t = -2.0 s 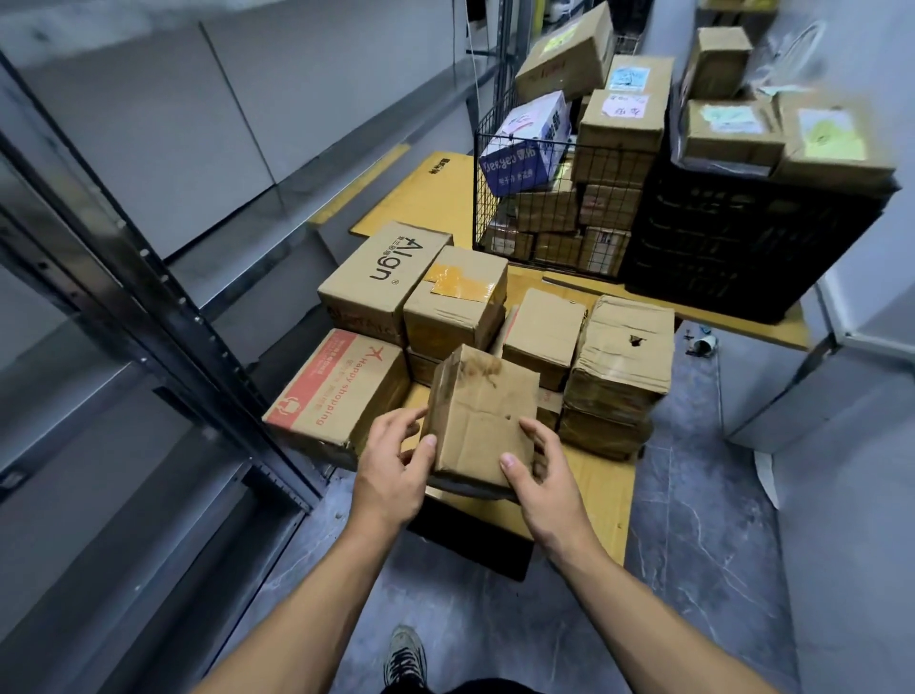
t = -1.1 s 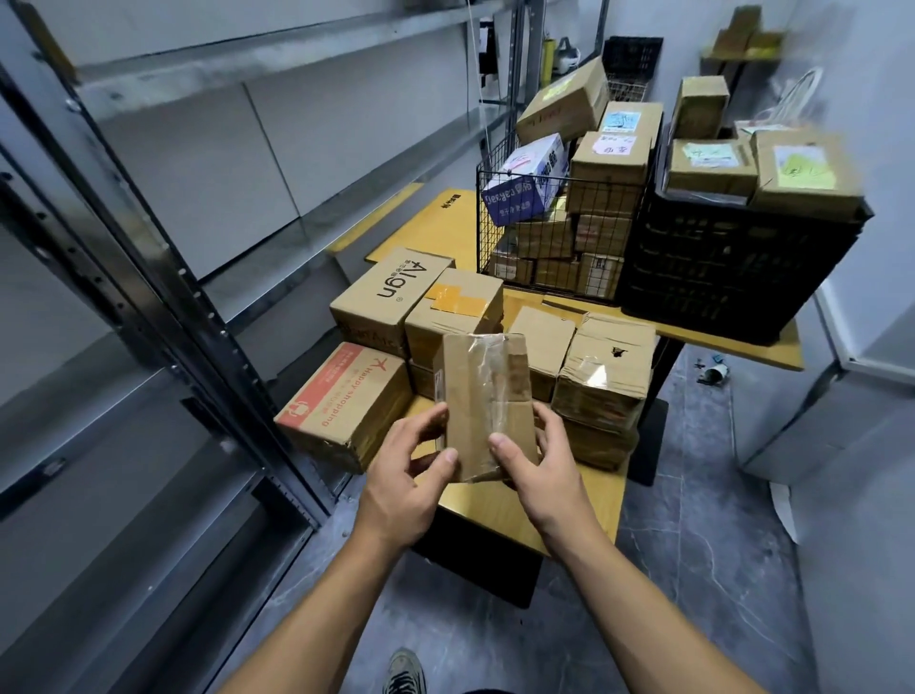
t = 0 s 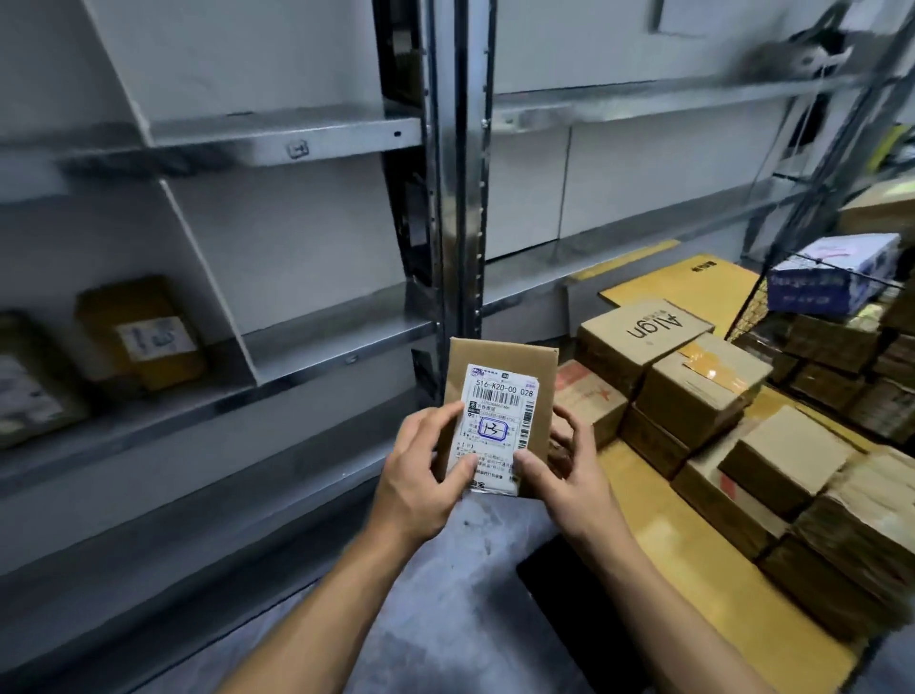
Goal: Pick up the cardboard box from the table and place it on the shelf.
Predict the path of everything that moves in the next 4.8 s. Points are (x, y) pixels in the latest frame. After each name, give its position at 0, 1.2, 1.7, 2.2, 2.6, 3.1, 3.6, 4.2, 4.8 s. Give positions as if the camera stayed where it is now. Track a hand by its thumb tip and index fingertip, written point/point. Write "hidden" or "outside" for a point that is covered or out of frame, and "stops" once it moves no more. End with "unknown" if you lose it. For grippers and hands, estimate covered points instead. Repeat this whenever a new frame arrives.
small brown box with white shipping label: (499, 416) outside outside outside outside outside stops
left hand: (473, 457)/(461, 404) outside outside outside outside outside outside (403, 417)/(422, 383) (520, 431)/(530, 407)
right hand: (513, 456)/(541, 403) outside outside outside outside outside (75, 360)/(110, 341) (481, 456)/(510, 437) (572, 473)/(590, 460)

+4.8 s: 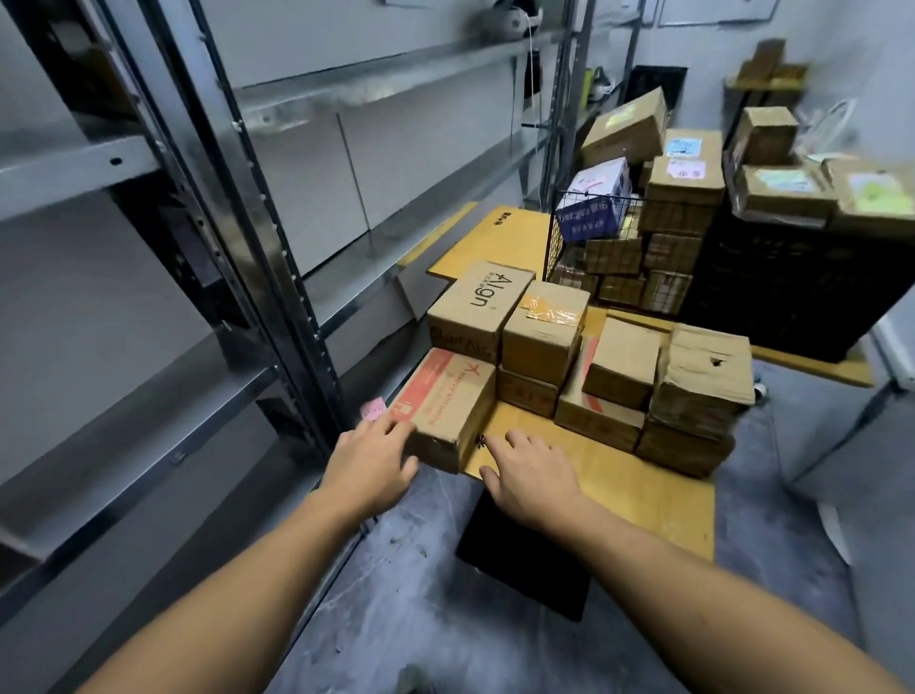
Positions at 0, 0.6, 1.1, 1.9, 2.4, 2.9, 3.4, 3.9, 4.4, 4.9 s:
cardboard box with red stripe: (440, 405) (448, 399) (437, 396) (419, 383) (427, 365) (378, 397) (231, 483) outside hidden hidden
left hand: (415, 451)/(414, 421) (414, 404)/(413, 385) (412, 417)/(403, 393) (409, 424)/(368, 402) (411, 419)/(381, 381) (352, 465)/(324, 431) (240, 544)/(168, 524) outside unknown
right hand: (480, 466)/(488, 443) (453, 412)/(463, 400) (446, 414)/(456, 396) (467, 408)/(455, 382) (443, 403)/(452, 366) (439, 410)/(426, 380) (322, 473)/(302, 417) outside unknown

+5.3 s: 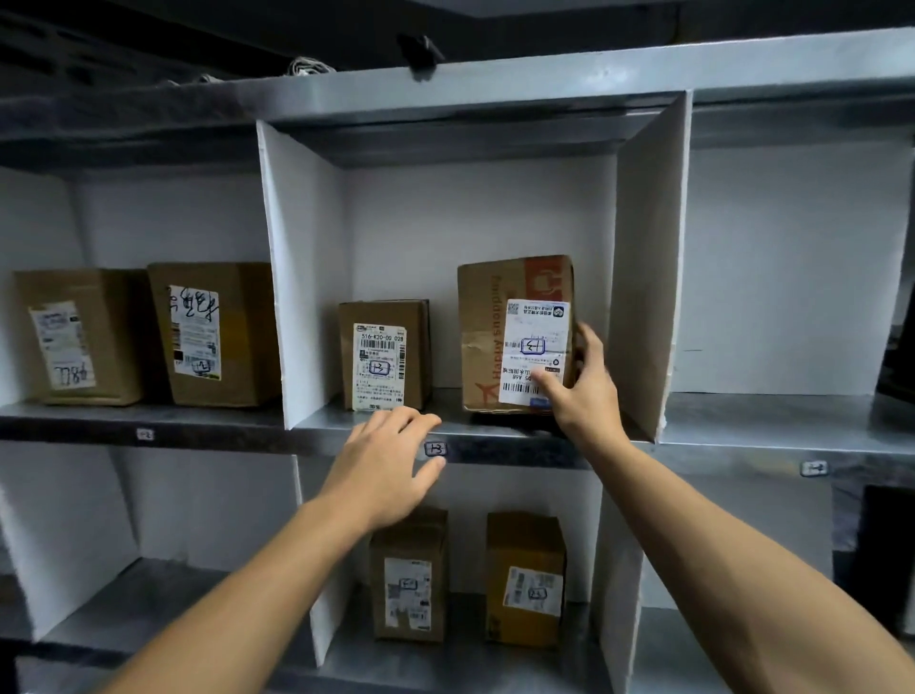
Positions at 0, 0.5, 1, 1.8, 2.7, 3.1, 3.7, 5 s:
cardboard box with red stripe: (516, 336) (510, 343) (500, 349) stops
left hand: (443, 450)/(439, 408) (450, 441)/(443, 405) (431, 498)/(432, 449) outside unknown
right hand: (534, 371)/(574, 323) (531, 377)/(561, 327) (518, 481)/(529, 449) outside unknown

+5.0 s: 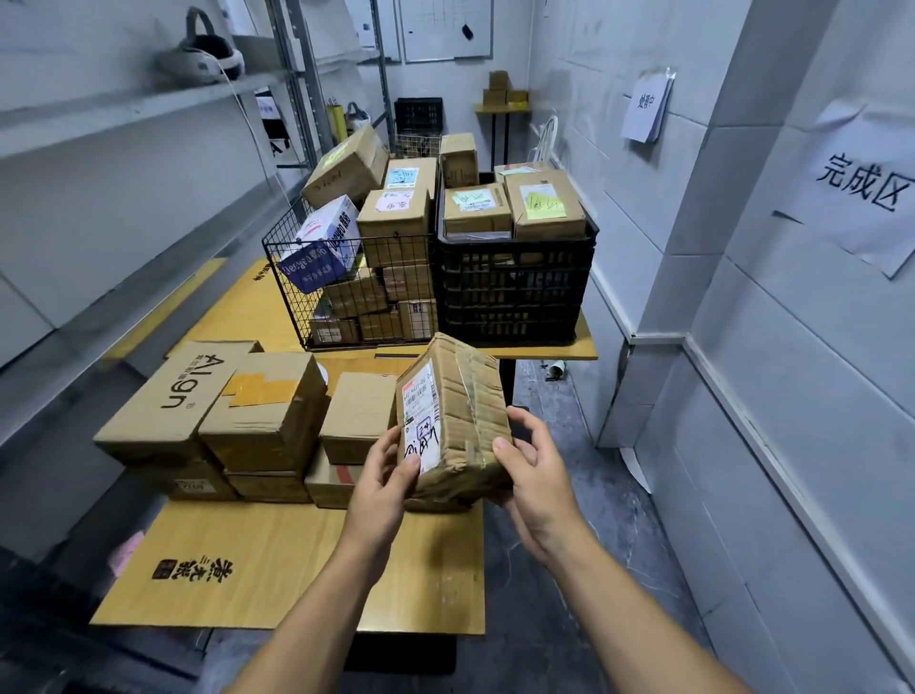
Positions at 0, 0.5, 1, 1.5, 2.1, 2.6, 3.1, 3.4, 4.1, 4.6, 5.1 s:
creased cardboard box with a hole: (452, 419) (420, 435) (406, 461) (312, 476) outside outside outside outside outside outside outside
left hand: (418, 453)/(405, 426) (404, 481)/(375, 435) (389, 515)/(358, 458) (296, 539)/(260, 481) outside unknown
right hand: (493, 443)/(498, 412) (472, 454)/(467, 431) (434, 487)/(454, 433) (351, 496)/(369, 440) outside outside outside outside outside outside outside

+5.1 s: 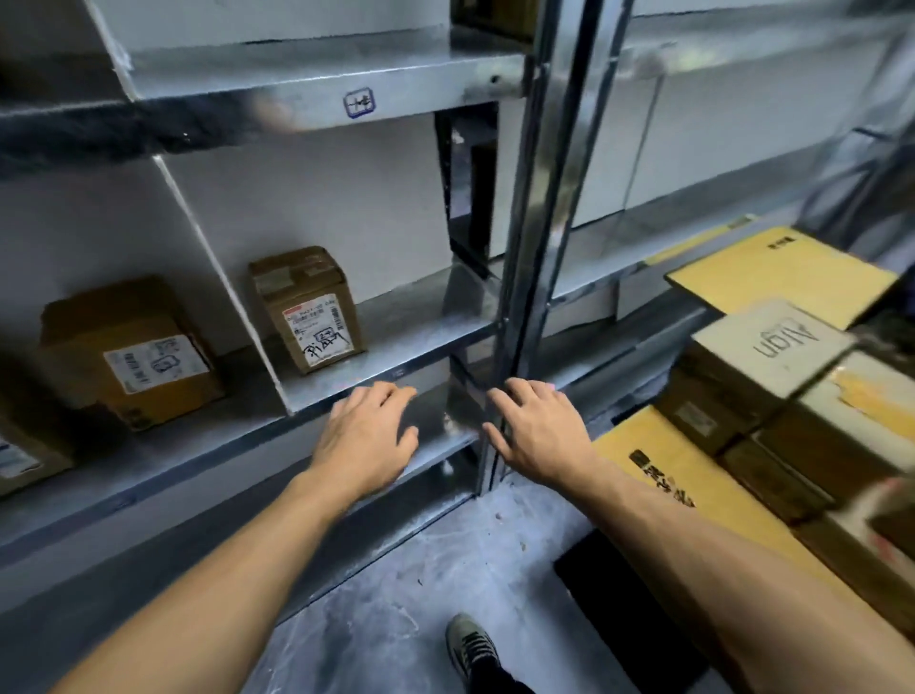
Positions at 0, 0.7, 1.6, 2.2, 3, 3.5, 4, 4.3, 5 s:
small plain cardboard box with marked label: outside outside outside outside outside outside outside (742, 400) (514, 321)
left hand: (416, 423)/(411, 383) (829, 513)/(839, 465) outside outside outside outside (870, 480)/(857, 417) (681, 455)/(666, 395) (431, 412)/(418, 364)
right hand: (485, 426)/(498, 402) outside outside outside outside outside outside (717, 421)/(771, 382) (524, 344)/(545, 304)

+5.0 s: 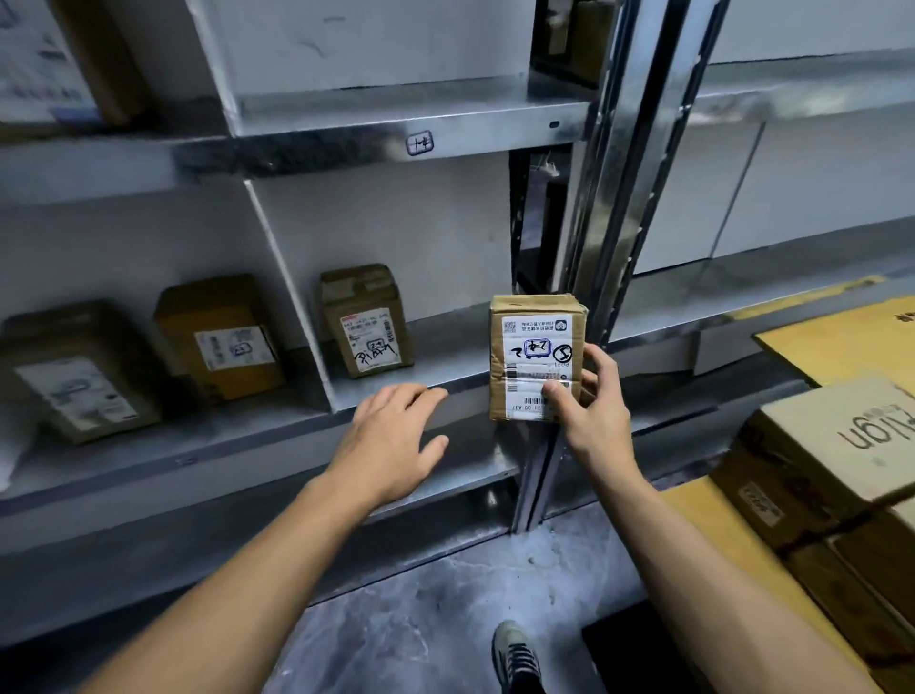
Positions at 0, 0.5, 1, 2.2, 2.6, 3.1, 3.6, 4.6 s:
small plain cardboard box with marked label: (536, 358) (488, 287) (472, 283) (465, 301) (465, 301) hidden hidden hidden
cardboard box with orange tape: (884, 558) (884, 558) (884, 558) (884, 558) (884, 558) (884, 558) outside outside
left hand: (445, 433)/(443, 385) (426, 370)/(420, 338) (425, 356)/(414, 331) (455, 393)/(449, 365) (550, 452)/(554, 419) (843, 549)/(847, 511) outside outside
right hand: (550, 383)/(576, 345) (498, 312)/(514, 285) (477, 305)/(487, 288) (514, 395)/(524, 387) (606, 463)/(627, 456) outside outside outside

